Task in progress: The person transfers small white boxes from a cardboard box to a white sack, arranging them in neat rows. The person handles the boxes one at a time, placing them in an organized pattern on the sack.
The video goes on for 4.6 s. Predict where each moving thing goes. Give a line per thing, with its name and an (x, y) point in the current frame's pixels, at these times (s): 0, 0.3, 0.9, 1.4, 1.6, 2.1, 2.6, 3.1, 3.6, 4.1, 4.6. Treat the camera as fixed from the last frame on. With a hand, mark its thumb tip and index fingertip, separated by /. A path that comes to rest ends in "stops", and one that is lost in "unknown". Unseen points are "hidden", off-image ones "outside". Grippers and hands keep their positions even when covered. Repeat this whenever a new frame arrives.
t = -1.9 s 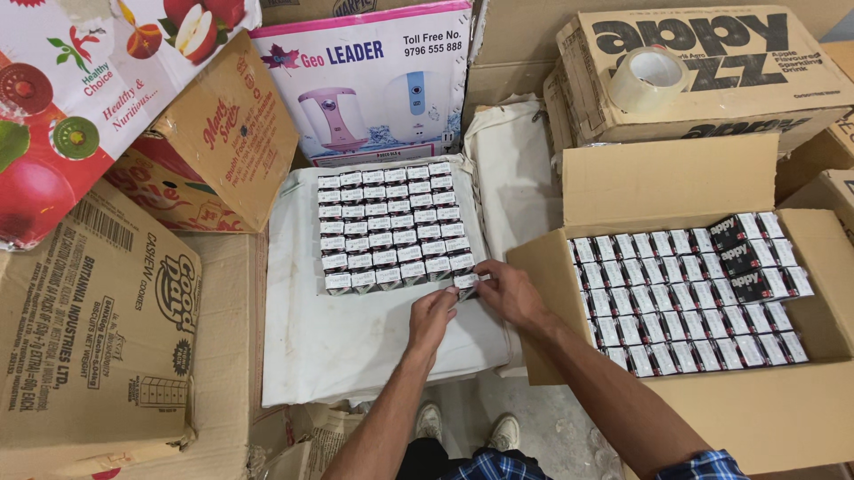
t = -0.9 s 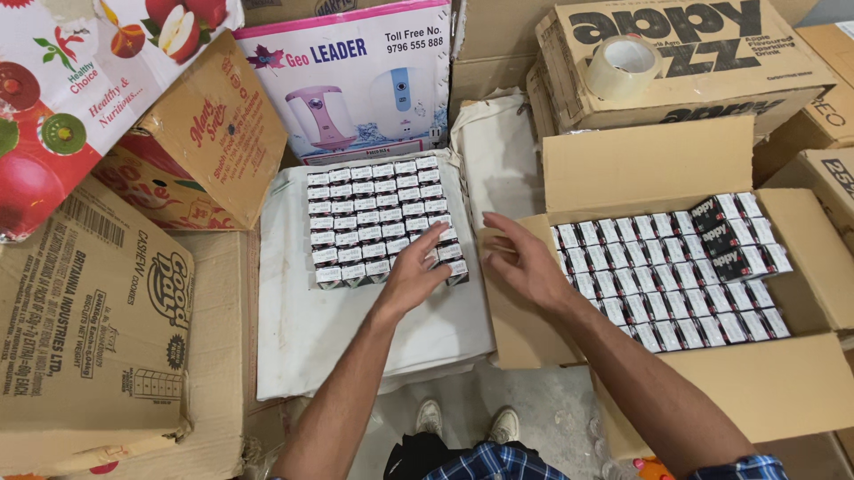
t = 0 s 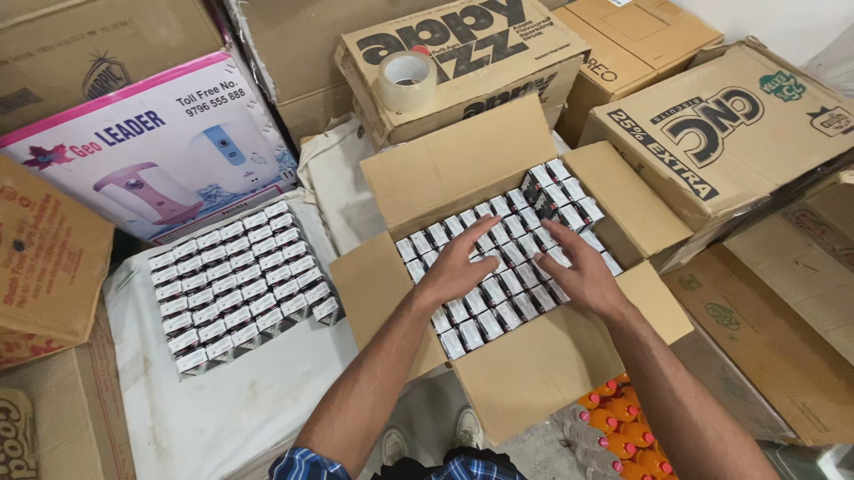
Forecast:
small white-topped black Appy carton: (565, 222) (565, 222) (550, 229) (548, 222) (527, 220) (400, 242) (302, 304) (300, 326) stops
left hand: (493, 262)/(499, 213) (550, 254)/(545, 220) (563, 239)/(539, 225) (549, 240)/(542, 210) (523, 223)/(491, 191) (391, 251)/(377, 226) (293, 317)/(279, 294) (294, 341)/(279, 323) (295, 343)/(282, 328) (291, 346)/(292, 333) (258, 349)/(262, 335)
right hand: (537, 259)/(544, 221) (577, 248)/(587, 214) (574, 253)/(574, 216) (565, 240)/(565, 207) (536, 239)/(541, 207) (405, 260)/(405, 227) (303, 324)/(298, 289) (302, 344)/(299, 316) (295, 363)/(306, 327) (303, 356)/(297, 347) (277, 369)/(277, 341)

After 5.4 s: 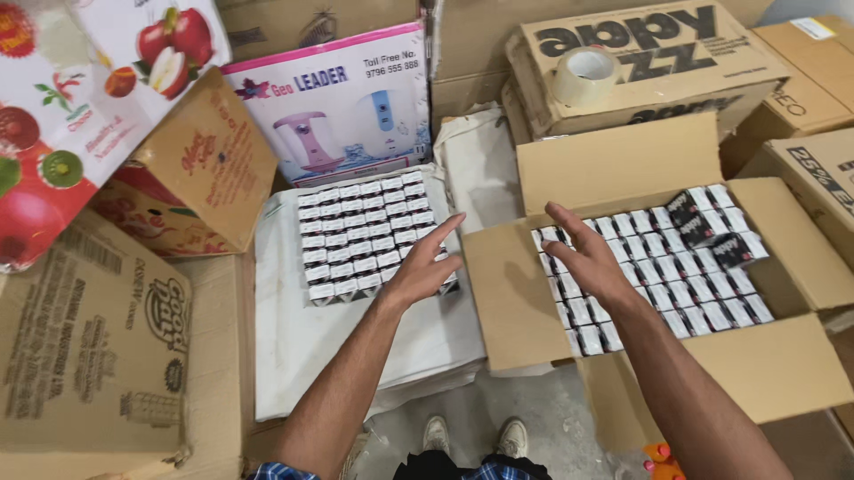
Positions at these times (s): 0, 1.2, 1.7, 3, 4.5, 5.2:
small white-topped black Appy carton: (706, 224) (706, 224) (689, 236) (588, 234) (404, 294) (397, 292)
left hand: (456, 264)/(465, 213) (721, 259)/(701, 219) (697, 248)/(681, 232) (591, 239)/(581, 212) (387, 310)/(382, 291) (377, 303)/(375, 281)
right hand: (548, 246)/(551, 204) (740, 265)/(756, 217) (737, 272)/(739, 226) (616, 246)/(617, 220) (412, 300)/(404, 281) (417, 291)/(398, 271)

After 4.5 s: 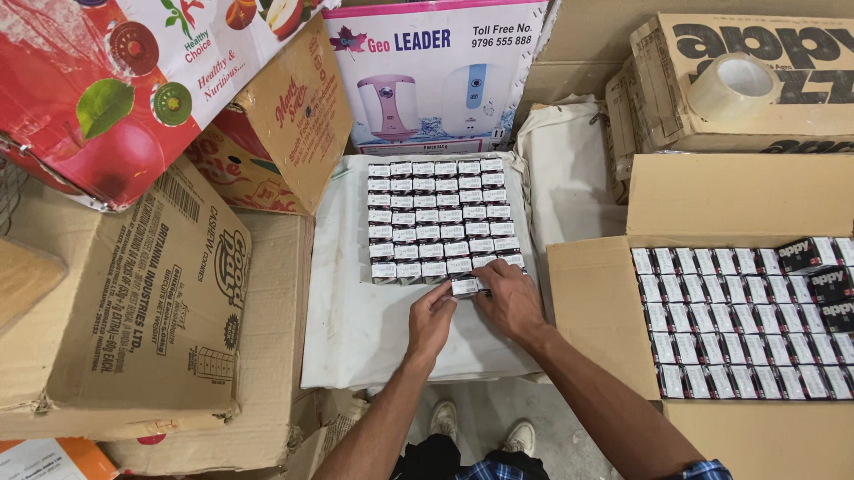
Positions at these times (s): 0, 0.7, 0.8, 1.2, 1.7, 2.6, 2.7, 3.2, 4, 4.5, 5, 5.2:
small white-topped black Appy carton: (839, 316) (839, 316) (839, 316) (839, 316) (839, 316) (842, 310) (831, 314) (800, 311) (790, 312) (647, 271) (496, 271) (459, 277)
left hand: (454, 303)/(448, 282) (448, 296)/(447, 272) (449, 293)/(452, 256) (486, 283)/(499, 232) (679, 299)/(706, 249) outside outside outside/(812, 305) (834, 323)/(828, 289) (664, 291)/(666, 257) (491, 282)/(494, 258) (449, 287)/(451, 266)
right hand: (480, 298)/(474, 277) (495, 293)/(478, 267) (510, 288)/(492, 255) (588, 292)/(576, 241) (779, 322)/(793, 272) outside outside outside outside (699, 299)/(705, 262) (521, 296)/(516, 260) (476, 295)/(474, 265)

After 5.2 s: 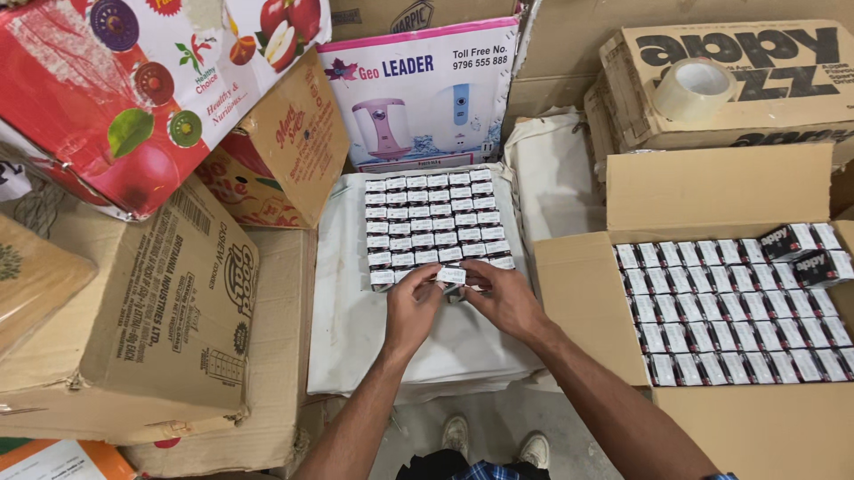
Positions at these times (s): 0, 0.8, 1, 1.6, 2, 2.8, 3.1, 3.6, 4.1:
small white-topped black Appy carton: (451, 279) (434, 295) (433, 293) hidden hidden (432, 291) stops
small white-topped black Appy carton: (789, 240) (789, 240) (789, 240) (789, 240) (789, 240) (789, 240) (789, 240) (766, 241) (767, 258)
left hand: (440, 286)/(441, 267) (424, 311)/(420, 293) (427, 309)/(419, 289) (442, 286)/(441, 236) (506, 273)/(509, 216) (774, 268)/(754, 234) (802, 268)/(778, 234) (799, 244)/(740, 234) (777, 250)/(771, 234)
right hand: (464, 291)/(462, 264) (448, 302)/(440, 284) (447, 303)/(439, 284) (457, 289)/(453, 253) (558, 270)/(559, 222) (820, 282)/(846, 247) (832, 275)/outside (810, 277)/(837, 237) (804, 276)/(816, 241)

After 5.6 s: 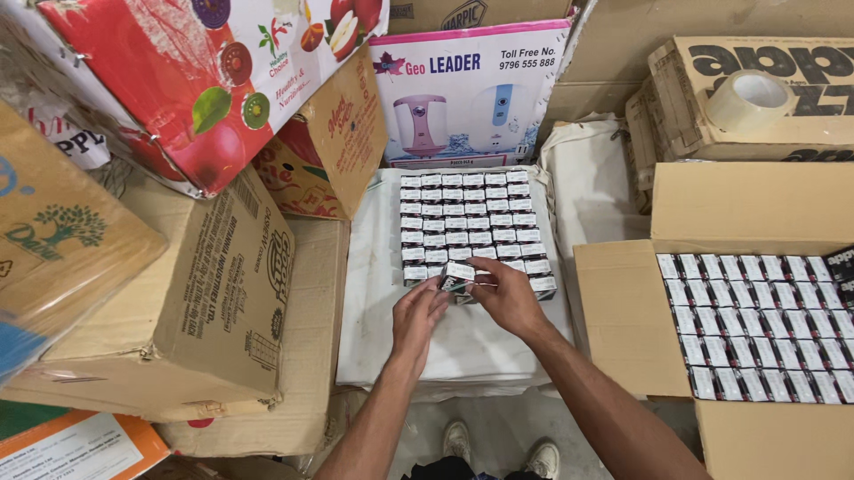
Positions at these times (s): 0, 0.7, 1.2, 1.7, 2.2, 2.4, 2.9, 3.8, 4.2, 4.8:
small white-topped black Appy carton: (458, 277) (444, 292) stops
small white-topped black Appy carton: outside outside outside outside outside outside outside outside (808, 284) (625, 254)
left hand: (435, 287)/(438, 275) (428, 305)/(432, 297) (416, 290)/(415, 278) (493, 287)/(484, 223) (691, 288)/(688, 227) (795, 301)/(791, 240) outside outside outside/(830, 253) (640, 250)/(625, 228)
right hand: (470, 291)/(470, 260) (461, 299)/(453, 281) (471, 304)/(467, 268) (578, 274)/(594, 222) (802, 297)/(829, 250) outside outside outside outside (657, 272)/(666, 236)

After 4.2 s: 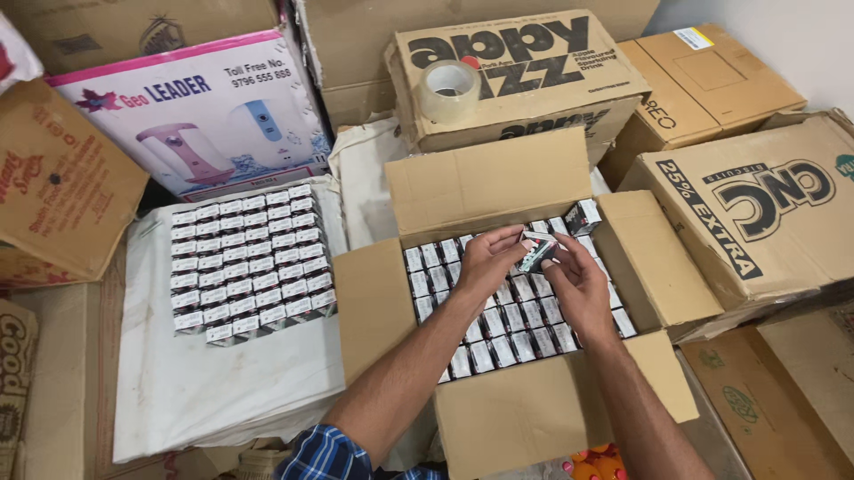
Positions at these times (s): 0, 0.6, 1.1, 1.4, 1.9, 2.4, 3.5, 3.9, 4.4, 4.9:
small white-topped black Appy carton: (535, 249) (371, 259) (245, 303) (199, 324) (202, 336) (200, 339) (192, 340) stops
left hand: (532, 244)/(523, 224) (343, 261)/(340, 240) (207, 314)/(204, 292) (156, 337)/(151, 322) (171, 359)/(167, 337) (176, 362)/(172, 340) (277, 287)/(275, 242) (424, 257)/(423, 214) (554, 252)/(554, 219) (589, 235)/(576, 221)
right hand: (548, 267)/(559, 235) (362, 280)/(367, 242) (230, 324)/(222, 293) (185, 344)/(182, 319) (190, 348)/(180, 333) (197, 357)/(189, 345) (345, 287)/(350, 242) (493, 269)/(506, 229) (582, 240)/(614, 211) (590, 233)/(603, 210)

